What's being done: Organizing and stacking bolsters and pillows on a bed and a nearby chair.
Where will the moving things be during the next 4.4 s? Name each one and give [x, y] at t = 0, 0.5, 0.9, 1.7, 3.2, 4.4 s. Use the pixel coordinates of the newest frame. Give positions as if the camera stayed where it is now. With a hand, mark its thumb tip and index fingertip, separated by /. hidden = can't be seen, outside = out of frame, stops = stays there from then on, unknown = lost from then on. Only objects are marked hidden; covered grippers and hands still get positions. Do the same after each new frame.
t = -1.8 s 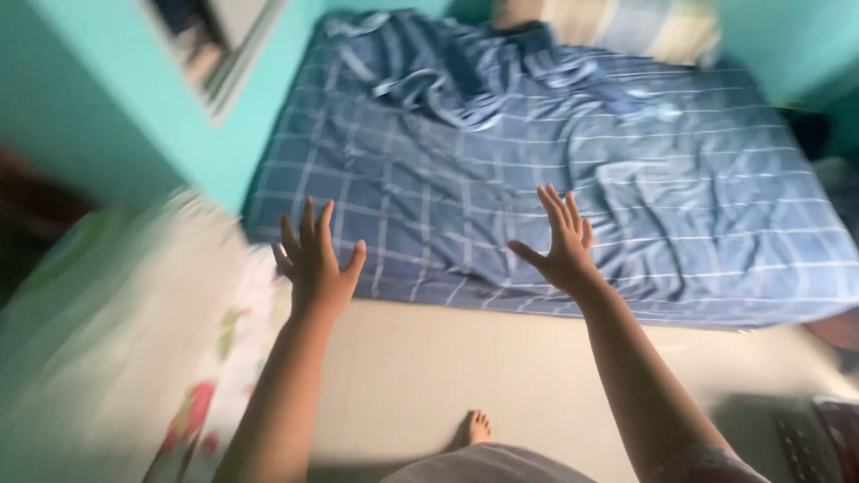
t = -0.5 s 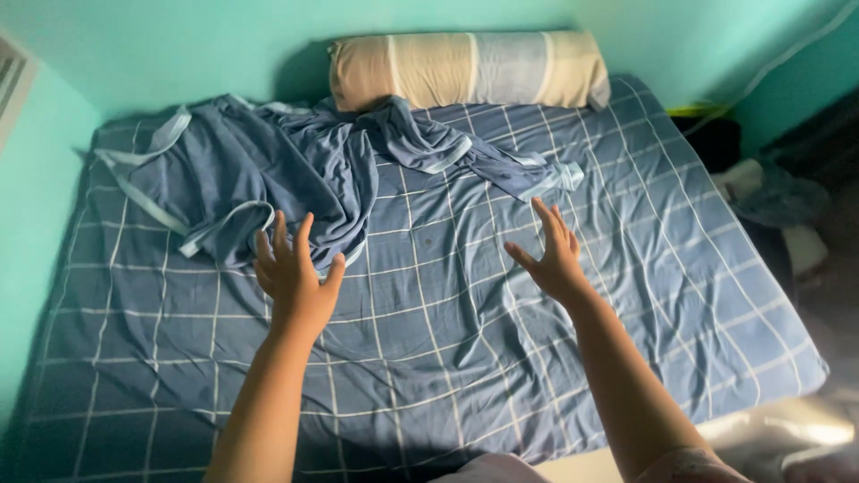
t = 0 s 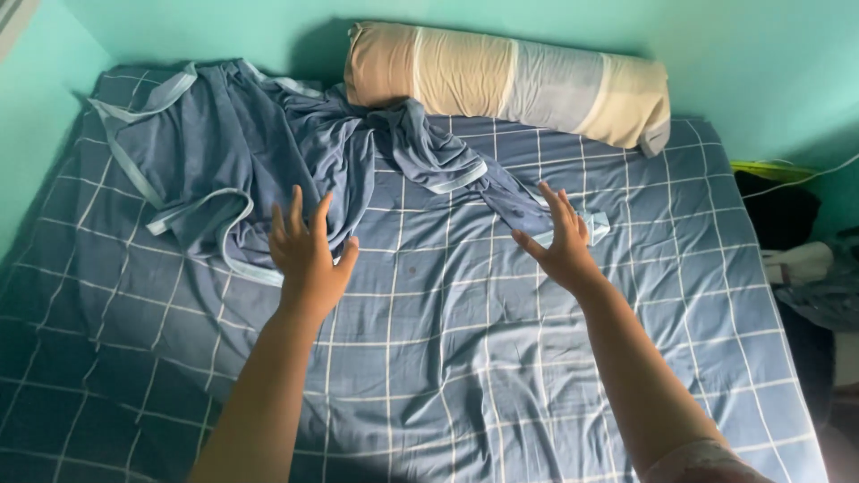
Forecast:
beige and blue striped bolster: [510, 82] [510, 82] [510, 82] [512, 124] [419, 280] [352, 316]
left hand: [355, 241]/[328, 196] [381, 182]/[361, 141] [392, 158]/[369, 126] [387, 189]/[378, 175] [267, 316]/[233, 317] [153, 325]/[155, 333]
right hand: [513, 237]/[542, 187] [518, 176]/[540, 132] [516, 155]/[532, 108] [548, 173]/[549, 157] [520, 292]/[534, 262] [604, 312]/[613, 310]

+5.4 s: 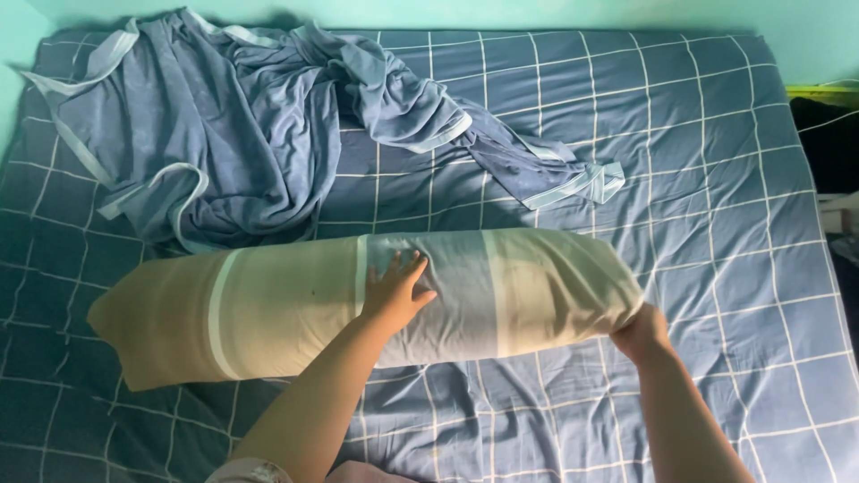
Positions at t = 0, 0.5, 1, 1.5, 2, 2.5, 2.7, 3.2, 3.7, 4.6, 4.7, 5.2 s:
beige and blue striped bolster: [365, 302] [369, 315] [411, 301] [454, 291] [461, 314] [449, 272] [446, 254] [414, 272] [418, 321] [418, 329] [416, 331] [446, 331]
left hand: [433, 295]/[424, 257] [336, 271]/[318, 248] [204, 277]/[145, 313] [166, 267]/[171, 278] [217, 360]/[223, 359] [251, 335]/[246, 349] [242, 304]/[244, 320] [159, 315]/[181, 316] [176, 332]/[181, 357] [168, 336]/[146, 350] [182, 338]/[177, 363] [218, 369]/[227, 366]
right hand: [626, 293]/[610, 282] [595, 327]/[587, 328] [624, 312]/[616, 307] [713, 281]/[694, 286] [708, 307]/[691, 310] [681, 301]/[671, 286] [639, 285]/[637, 267] [650, 272]/[643, 274] [659, 295]/[654, 284] [661, 293]/[687, 293] [614, 301]/[637, 295] [634, 311]/[636, 309]

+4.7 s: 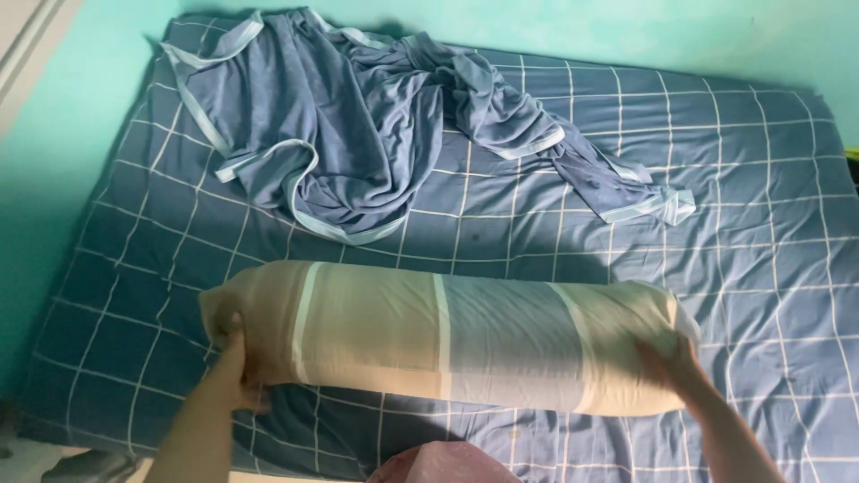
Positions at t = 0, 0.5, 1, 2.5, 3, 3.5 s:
beige and blue striped bolster: [447, 338] [477, 342] [364, 385] hidden outside outside
left hand: [239, 310]/[228, 339] [265, 341]/[270, 346] outside unknown
right hand: [652, 334]/[678, 333] [675, 349]/[677, 350] unknown

